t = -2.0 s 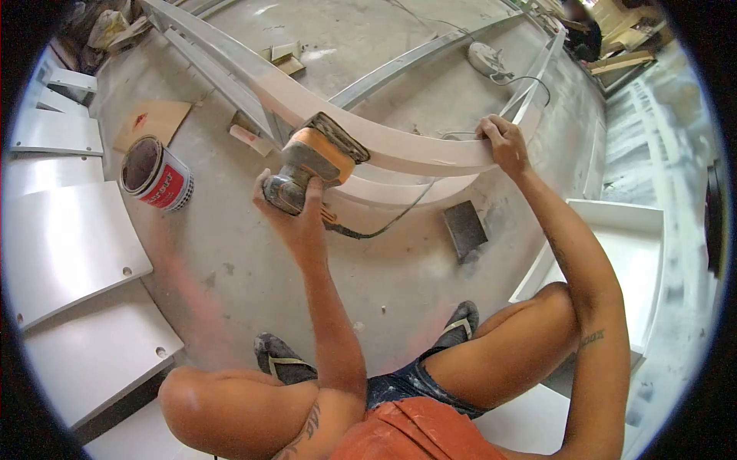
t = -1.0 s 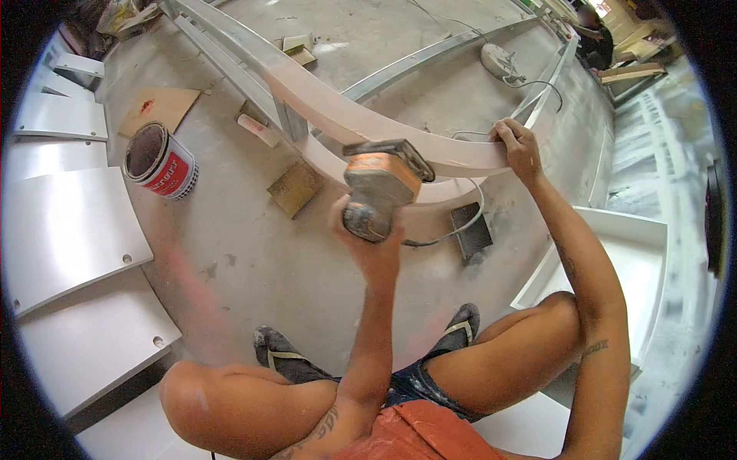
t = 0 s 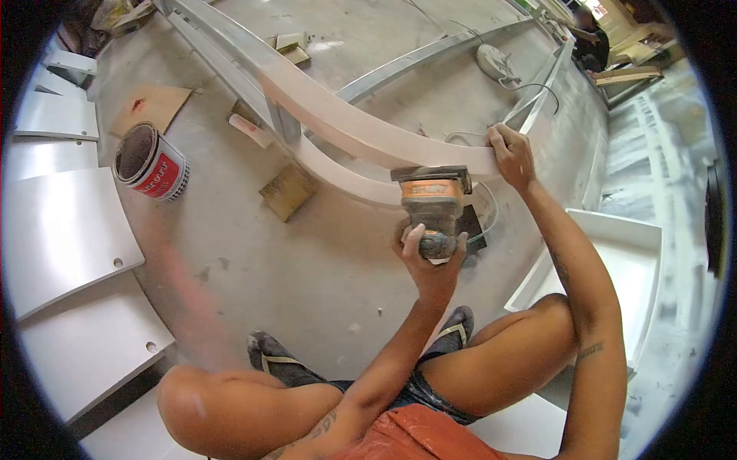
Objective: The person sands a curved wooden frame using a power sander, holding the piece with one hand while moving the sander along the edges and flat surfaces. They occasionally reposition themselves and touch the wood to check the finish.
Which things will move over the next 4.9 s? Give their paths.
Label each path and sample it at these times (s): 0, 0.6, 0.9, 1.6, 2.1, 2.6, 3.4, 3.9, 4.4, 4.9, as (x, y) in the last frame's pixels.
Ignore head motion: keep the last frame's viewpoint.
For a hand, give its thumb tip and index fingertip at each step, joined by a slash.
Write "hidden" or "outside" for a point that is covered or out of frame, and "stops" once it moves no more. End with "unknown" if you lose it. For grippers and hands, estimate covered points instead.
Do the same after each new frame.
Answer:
orange and grey corded power sander: (433, 207) (368, 190) (329, 169) (393, 201) (318, 163) (383, 192) (346, 180) (369, 191) (453, 208) (359, 185)
left hand: (459, 234)/(420, 223) (383, 212)/(329, 200) (329, 186)/(285, 178) (410, 217)/(360, 218) (320, 178)/(276, 174) (408, 214)/(348, 206) (363, 199)/(307, 189) (387, 207)/(333, 205) (480, 240)/(442, 224) (376, 205)/(320, 196)

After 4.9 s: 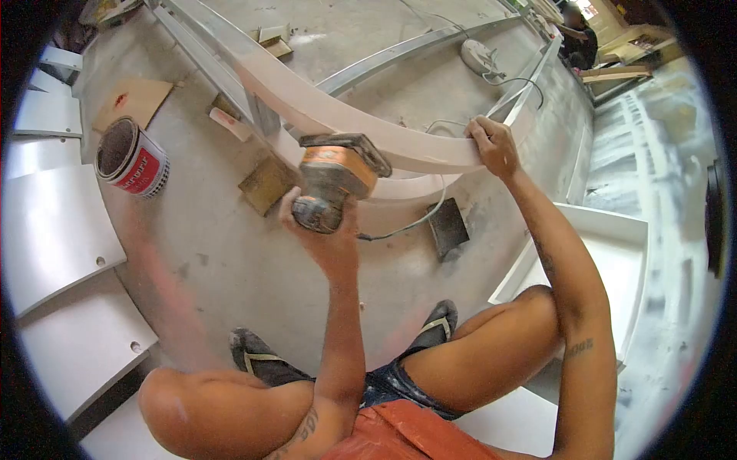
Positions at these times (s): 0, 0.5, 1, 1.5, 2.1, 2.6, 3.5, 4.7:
orange and grey corded power sander: (335, 176) (316, 166) (408, 196) (373, 189) (305, 162) (422, 198) (307, 163) (364, 192)
left hand: (354, 197)/(296, 188) (320, 181)/(275, 177) (442, 224)/(387, 213) (389, 212)/(342, 202) (291, 175)/(261, 171) (455, 229)/(398, 216) (294, 177)/(264, 171) (364, 208)/(338, 207)
right hand: (473, 120)/(473, 131) (473, 117)/(474, 128) (473, 118)/(472, 126) (474, 118)/(473, 128) (470, 120)/(474, 127) (475, 120)/(472, 127) (460, 131)/(466, 132) (481, 172)/(477, 125)

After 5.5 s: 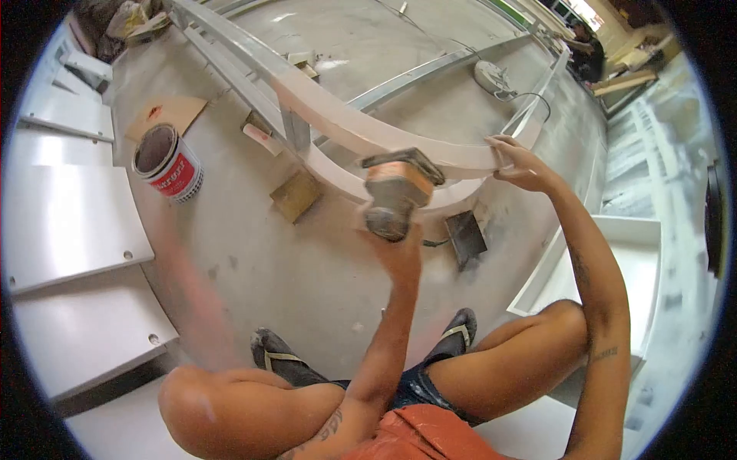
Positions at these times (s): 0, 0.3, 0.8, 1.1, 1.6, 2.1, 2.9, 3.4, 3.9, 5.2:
orange and grey corded power sander: (398, 190) (425, 197) (365, 177) (404, 192) (403, 189) (319, 151) (394, 186) (323, 156) (386, 192) (420, 196)
left hand: (416, 212)/(370, 201) (455, 221)/(408, 206) (381, 197)/(333, 184) (424, 214)/(384, 202) (421, 215)/(381, 199) (325, 171)/(284, 153) (417, 212)/(376, 196) (325, 163)/(285, 158) (396, 208)/(351, 203) (446, 222)/(399, 208)
right hand: (496, 173)/(487, 136) (483, 162)/(478, 149) (434, 226)/(431, 216) (454, 238)/(473, 239) (485, 144)/(487, 138) (475, 181)/(464, 135) (476, 179)/(468, 143) (426, 174)/(440, 142) (469, 181)/(459, 145) (483, 181)/(476, 143)

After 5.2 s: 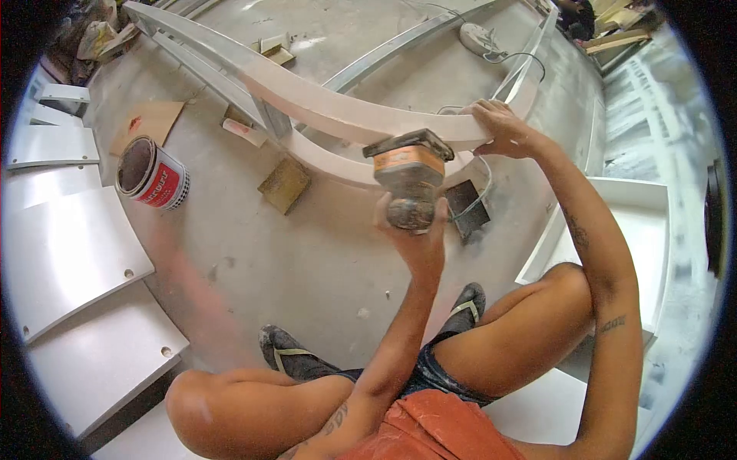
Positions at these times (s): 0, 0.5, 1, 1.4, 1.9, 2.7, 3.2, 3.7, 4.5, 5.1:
orange and grey corded power sander: (410, 176) (386, 176) (354, 170) (418, 176) (331, 155) (425, 165) (425, 167) (383, 166) (387, 174) (343, 164)
left hand: (441, 202)/(387, 192) (409, 195)/(361, 189) (367, 185)/(319, 184) (428, 197)/(395, 196) (318, 172)/(291, 173) (460, 194)/(400, 187) (460, 198)/(399, 188) (394, 192)/(343, 187) (408, 199)/(354, 189) (342, 182)/(304, 178)
right hand: (479, 151)/(467, 111) (481, 148)/(468, 107) (440, 214)/(442, 192) (456, 222)/(475, 201) (418, 242)/(403, 209) (462, 224)/(463, 191) (447, 218)/(463, 214) (452, 242)/(453, 206) (493, 145)/(503, 109) (492, 142)/(504, 116)

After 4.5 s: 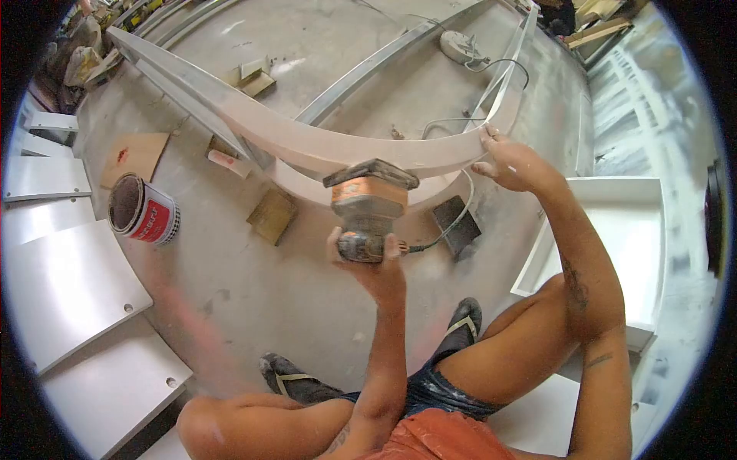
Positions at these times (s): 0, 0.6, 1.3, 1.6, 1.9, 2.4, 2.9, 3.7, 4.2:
orange and grey corded power sander: (368, 208) (323, 202) (310, 199) (256, 181) (264, 183) (315, 249) (262, 232) (216, 155) (189, 134)
left hand: (391, 232)/(337, 225) (323, 221)/(286, 217) (324, 218)/(277, 214) (256, 195)/(224, 189) (263, 199)/(237, 193) (277, 260)/(290, 228) (275, 257)/(244, 242) (212, 175)/(190, 161) (187, 143)/(172, 137)
right hand: (477, 165)/(485, 125) (475, 161)/(487, 132) (472, 164)/(485, 142) (474, 164)/(481, 140) (482, 159)/(485, 136) (479, 163)/(485, 138) (368, 283)/(372, 263) (352, 130)/(368, 134) (353, 119)/(378, 136)

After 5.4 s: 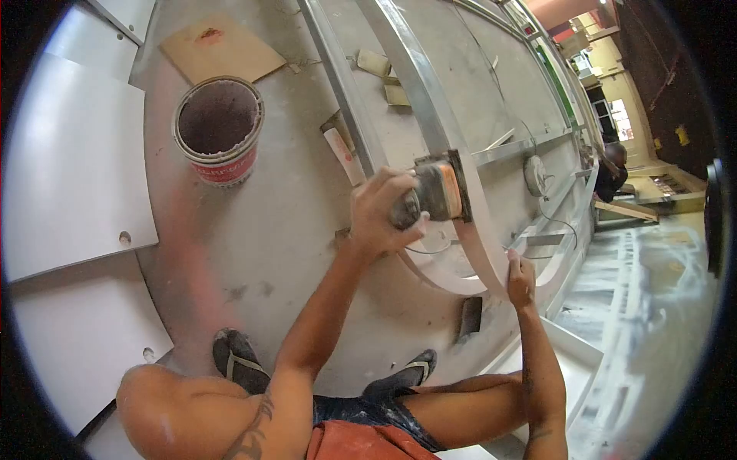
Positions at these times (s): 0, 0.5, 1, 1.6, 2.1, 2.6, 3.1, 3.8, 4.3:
orange and grey corded power sander: (432, 191) (431, 204) (429, 207) (432, 203) (427, 190) (423, 188) (427, 190) (433, 194) (441, 206)
left hand: (420, 211)/(411, 179) (423, 224)/(415, 194) (421, 223)/(413, 192) (425, 224)/(413, 191) (419, 210)/(409, 178) (417, 208)/(406, 176) (420, 210)/(409, 177) (428, 215)/(419, 183) (432, 226)/(424, 195)

